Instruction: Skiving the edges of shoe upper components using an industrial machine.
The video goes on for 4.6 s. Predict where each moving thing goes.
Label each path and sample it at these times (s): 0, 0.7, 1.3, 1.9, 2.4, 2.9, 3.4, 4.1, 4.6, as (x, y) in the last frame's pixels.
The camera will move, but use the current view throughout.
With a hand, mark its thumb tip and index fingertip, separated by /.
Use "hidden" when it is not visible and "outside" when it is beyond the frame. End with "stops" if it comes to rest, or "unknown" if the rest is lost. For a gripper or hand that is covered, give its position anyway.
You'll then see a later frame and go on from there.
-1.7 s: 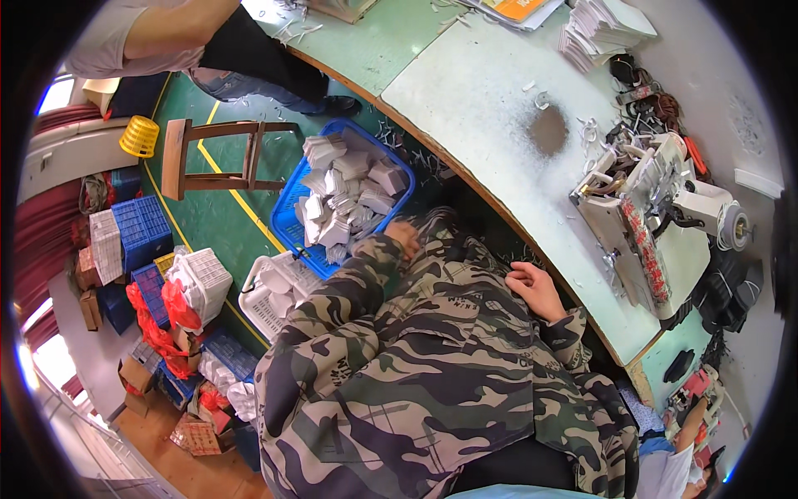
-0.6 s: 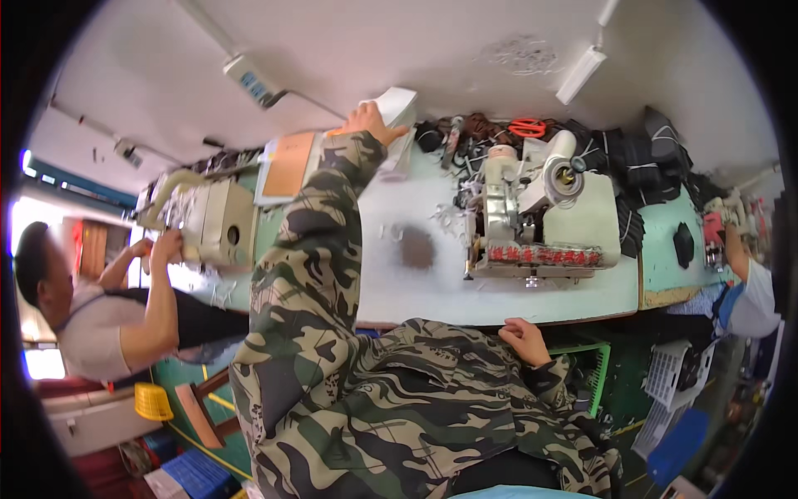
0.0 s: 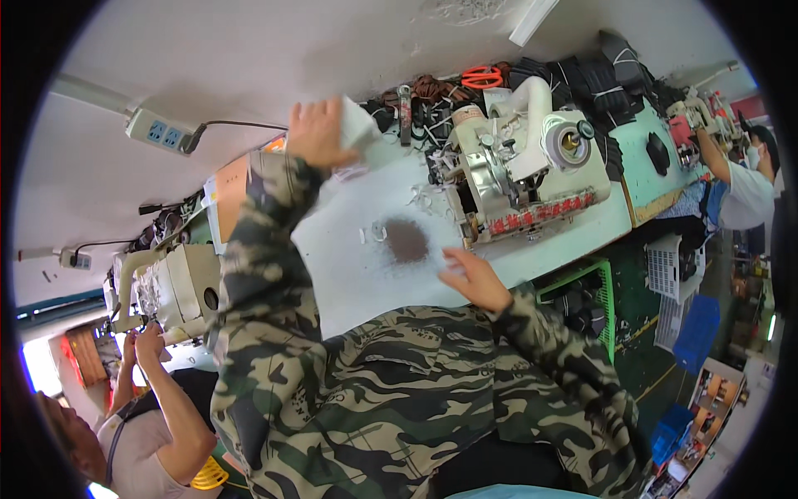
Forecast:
stack of white and beige shoe pieces: (353, 125) (379, 263) (492, 312) (502, 285) (490, 240) (357, 247) (395, 262) (393, 247) (417, 260)
small stack of white shoe pieces: hidden hidden hidden hidden hidden hidden hidden (339, 282) (322, 283)
thin white rubber band: hidden hidden (498, 315) (541, 305) (496, 258) (448, 212) (405, 174) stops
left hand: (350, 150)/(336, 102) (371, 266)/(344, 253) (459, 248)/(451, 220) (502, 319)/(505, 301) (436, 297)/(434, 294) (332, 173)/(330, 165) (391, 263)/(366, 251) (315, 280)/(305, 262) (402, 235)/(407, 229)
right hand: (442, 278)/(447, 251) (380, 251)/(396, 254) (527, 298)/(496, 281) (548, 279)/(521, 270) (541, 267)/(542, 225) (381, 279)/(403, 219) (415, 302)/(423, 245) (409, 267)/(412, 233) (423, 283)/(417, 246)

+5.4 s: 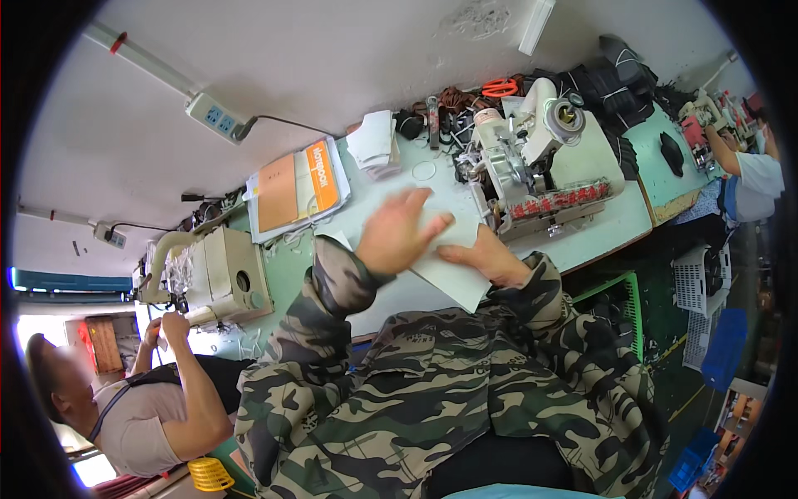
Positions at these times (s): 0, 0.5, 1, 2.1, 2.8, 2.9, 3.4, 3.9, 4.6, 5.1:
stack of white and beige shoe pieces: (451, 256) (445, 234) (469, 252) (452, 266) (473, 247) (471, 249) (437, 233) (439, 266) (437, 272) (413, 249)
small stack of white shoe pieces: (334, 242) (334, 242) (334, 242) (334, 242) (334, 242) (334, 242) (334, 242) (334, 242) (334, 256) (311, 266)
left hand: (449, 220)/(432, 189) (392, 169)/(426, 157) (480, 238)/(467, 201) (402, 207)/(477, 219) (482, 259)/(456, 207) (471, 245)/(447, 195) (519, 281)/(507, 219) (362, 209)/(431, 206) (359, 277)/(343, 250) (409, 263)/(422, 232)
right hand: (441, 250)/(431, 224) (462, 217)/(435, 212) (454, 250)/(452, 224) (471, 273)/(449, 259) (468, 271)/(479, 241) (470, 272)/(484, 243) (469, 274)/(462, 245) (468, 287)/(437, 264) (460, 279)/(453, 254) (428, 235)/(408, 205)

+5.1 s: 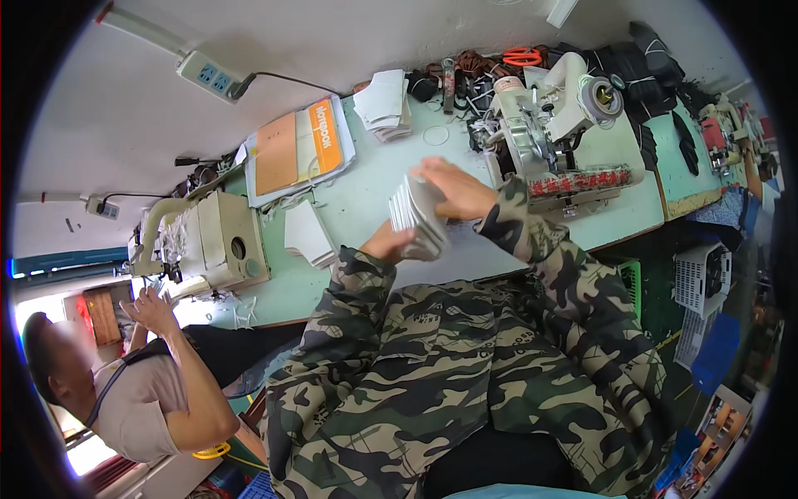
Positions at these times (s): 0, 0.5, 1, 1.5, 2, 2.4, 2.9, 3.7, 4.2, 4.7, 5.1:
stack of white and beige shoe pieces: (416, 217) (412, 213) (413, 209) (343, 200) (384, 216) (340, 220) (356, 229) (369, 207) (385, 200) (341, 211) (343, 216)
bunch of beige shoe pieces: hidden hidden (433, 214) (446, 189) stops
thin bunch of beige shoe pieces: hidden hidden hidden hidden hidden (396, 180) (370, 180) stops
left hand: (412, 232)/(427, 200) (419, 226)/(415, 200) (418, 224)/(413, 194) (335, 211)/(341, 199) (390, 230)/(383, 216) (340, 235)/(338, 223) (365, 239)/(369, 224) (358, 213)/(368, 202) (388, 215)/(398, 200) (347, 220)/(355, 206) (348, 223)/(354, 215)
right hand: (434, 203)/(414, 170) (426, 213)/(421, 205) (438, 211)/(435, 211) (463, 188)/(469, 170) (403, 248)/(398, 218) (417, 208)/(420, 205) (374, 254)/(369, 233) (402, 237)/(407, 189) (401, 235)/(403, 201) (417, 216)/(410, 198) (359, 240)/(358, 219)

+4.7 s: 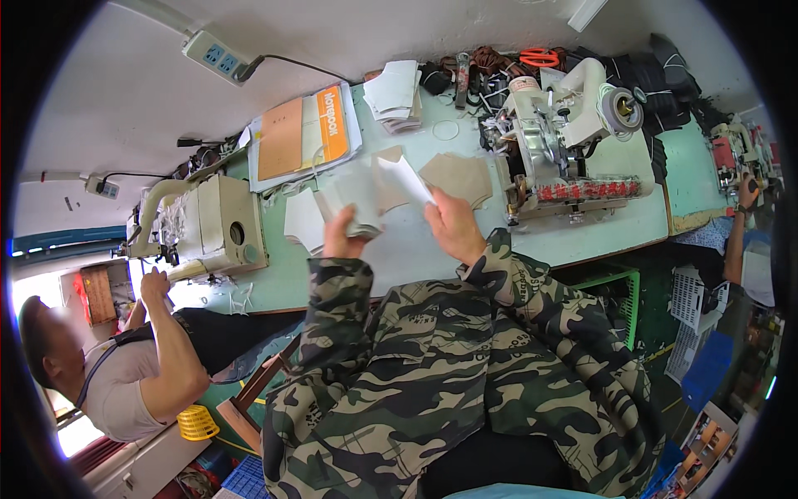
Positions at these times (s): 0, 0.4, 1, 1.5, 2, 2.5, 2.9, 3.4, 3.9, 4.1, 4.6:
stack of white and beige shoe pieces: (348, 200) (349, 205) (376, 199) (383, 195) (385, 196) (352, 196) (386, 206) (389, 206) (390, 204) (360, 204) (360, 205)
left hand: (353, 209)/(362, 196) (354, 212)/(360, 205) (382, 205)/(386, 200) (386, 205)/(388, 198) (396, 205)/(395, 201) (332, 213)/(340, 200) (382, 217)/(388, 204) (386, 215)/(397, 207) (393, 218)/(404, 208) (363, 217)/(376, 202) (363, 218)/(372, 214)
right hand: (425, 210)/(419, 192) (365, 231)/(365, 209) (401, 220)/(392, 207) (409, 216)/(397, 208) (407, 222)/(402, 211) (446, 211)/(443, 204) (391, 247)/(407, 198) (399, 245)/(407, 206) (408, 227)/(410, 199) (422, 214)/(418, 191) (373, 239)/(371, 212)

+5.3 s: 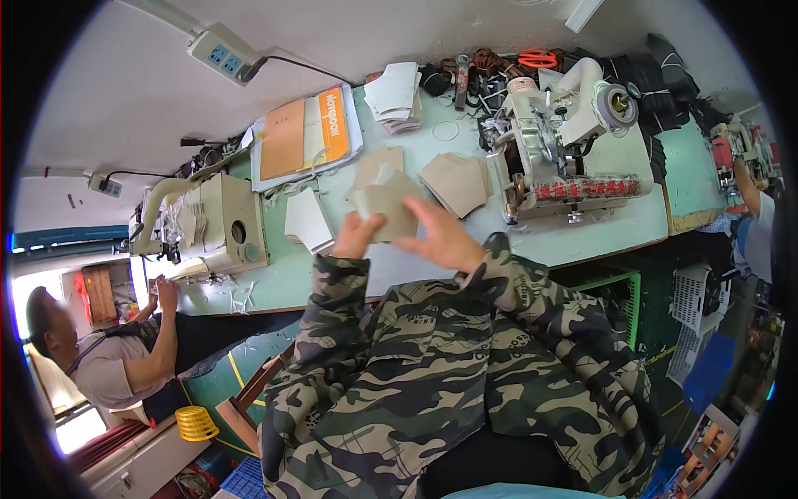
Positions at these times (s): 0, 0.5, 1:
stack of white and beige shoe pieces: (385, 207) (389, 217) (342, 220)
left hand: (379, 218)/(382, 210) (385, 215)/(404, 224) (337, 223)/(346, 238)
right hand: (404, 235)/(416, 189) (402, 234)/(399, 211) (368, 229)/(372, 212)

